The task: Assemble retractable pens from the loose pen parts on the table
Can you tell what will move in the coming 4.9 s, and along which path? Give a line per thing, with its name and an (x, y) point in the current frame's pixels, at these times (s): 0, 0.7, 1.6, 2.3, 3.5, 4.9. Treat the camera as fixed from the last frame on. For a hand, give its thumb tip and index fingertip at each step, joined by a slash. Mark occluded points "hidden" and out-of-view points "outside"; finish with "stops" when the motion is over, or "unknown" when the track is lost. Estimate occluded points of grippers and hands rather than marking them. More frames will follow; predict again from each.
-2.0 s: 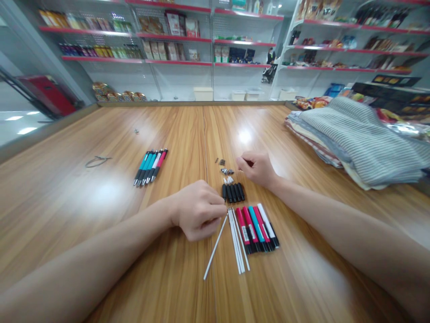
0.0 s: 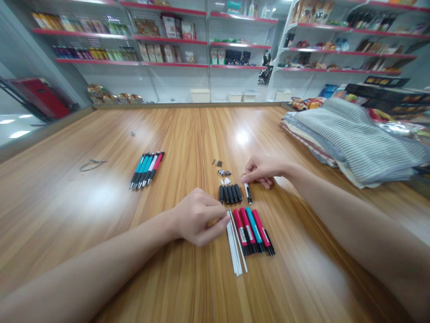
white pen barrel with black clip: (247, 188) (252, 173) (222, 167) (205, 161) (206, 216) (213, 232)
thin white ink refill: (230, 244) (230, 244) (230, 244) (230, 244) (230, 244) (229, 260)
left hand: (225, 220)/(213, 226) (218, 188)/(215, 191) (211, 172)/(221, 165) (207, 168)/(209, 169) (214, 214)/(224, 220) (206, 232)/(214, 237)
right hand: (243, 184)/(254, 182) (246, 171)/(256, 172) (228, 167)/(228, 166) (227, 168)/(226, 169) (232, 166)/(229, 166) (231, 166)/(229, 167)

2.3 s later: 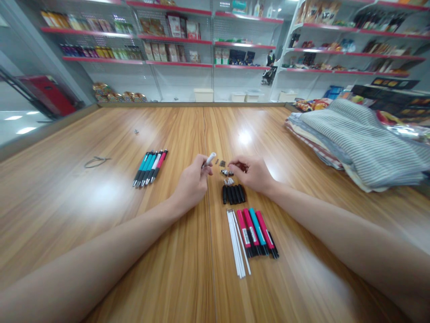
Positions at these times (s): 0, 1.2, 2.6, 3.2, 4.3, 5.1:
white pen barrel with black clip: (209, 161) (209, 216) (216, 233) (205, 177) (193, 158) (203, 163)
thin white ink refill: (233, 244) (233, 244) (231, 261) (230, 170) (251, 153) (251, 148)
left hand: (210, 168)/(212, 168) (217, 215)/(227, 220) (208, 232)/(216, 238) (203, 179)/(210, 178) (196, 150)/(203, 156) (208, 167)/(213, 159)
right hand: (230, 168)/(229, 168) (235, 166)/(231, 166) (234, 166)/(232, 167) (232, 175)/(225, 166) (250, 146)/(259, 133) (244, 149)/(241, 160)

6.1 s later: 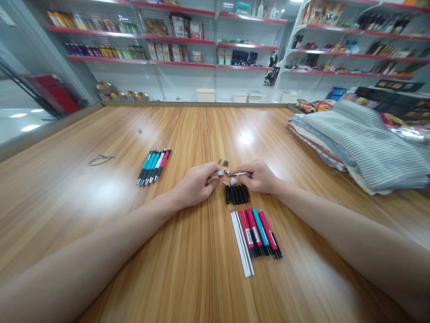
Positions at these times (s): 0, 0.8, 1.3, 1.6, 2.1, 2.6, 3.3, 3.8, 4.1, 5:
thin white ink refill: (239, 174) (240, 173) (238, 173) (238, 174) (238, 174) (237, 180) (241, 180) (241, 181) (239, 182) (257, 169)
right hand: (242, 177)/(231, 177) (241, 176)/(232, 177) (232, 177)/(231, 175) (233, 177)/(231, 175) (233, 177)/(231, 175) (228, 183)/(229, 175) (231, 178)/(233, 174) (230, 179)/(231, 174) (230, 179)/(230, 174) (247, 169)/(242, 166)

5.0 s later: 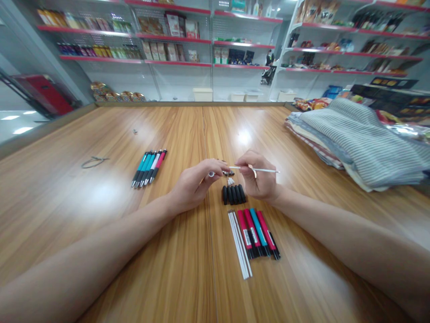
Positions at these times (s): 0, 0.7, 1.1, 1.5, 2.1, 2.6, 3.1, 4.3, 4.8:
white pen barrel with black clip: (212, 174) (213, 180) (216, 178) (217, 171) (220, 175) (220, 178) (220, 176) (217, 172) (217, 174)
thin white ink refill: (254, 169) (245, 185) (236, 181) (231, 166) (228, 174) (228, 177) (227, 175) (223, 171) (222, 173)
left hand: (217, 178)/(222, 178) (218, 181)/(227, 182) (220, 183)/(225, 179) (218, 176)/(218, 178) (221, 182)/(221, 182) (221, 183)/(223, 182) (220, 182)/(224, 180) (217, 177)/(210, 182) (218, 178)/(211, 182)
right hand: (244, 169)/(238, 166) (232, 185)/(227, 182) (224, 185)/(220, 173) (238, 169)/(237, 170) (230, 178)/(230, 181) (230, 180)/(232, 185) (229, 179)/(230, 183) (231, 173)/(231, 173) (230, 174)/(232, 177)

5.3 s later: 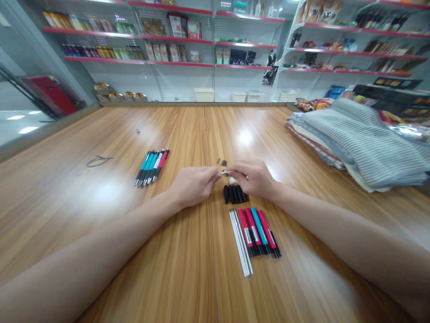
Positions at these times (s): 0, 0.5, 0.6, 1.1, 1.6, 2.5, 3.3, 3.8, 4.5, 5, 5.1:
right hand: (231, 174)/(228, 174) (231, 175)/(230, 176) (231, 175)/(232, 177) (229, 175)/(235, 179) (228, 176)/(230, 177) (231, 173)/(232, 174) (241, 162)/(238, 161) (236, 166)/(232, 164) (236, 173)/(225, 164) (238, 171)/(227, 164) (241, 167)/(231, 161)

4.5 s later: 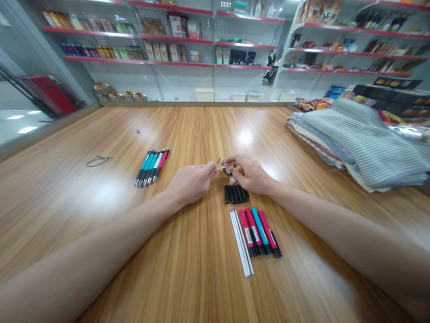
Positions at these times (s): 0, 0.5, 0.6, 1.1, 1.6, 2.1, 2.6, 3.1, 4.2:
small metal spring: (224, 162) (225, 162) (229, 162) stops
right hand: (236, 173)/(225, 164) (238, 171)/(227, 164) (242, 167)/(231, 161) (245, 167)/(235, 162) (243, 168)/(234, 164) stops

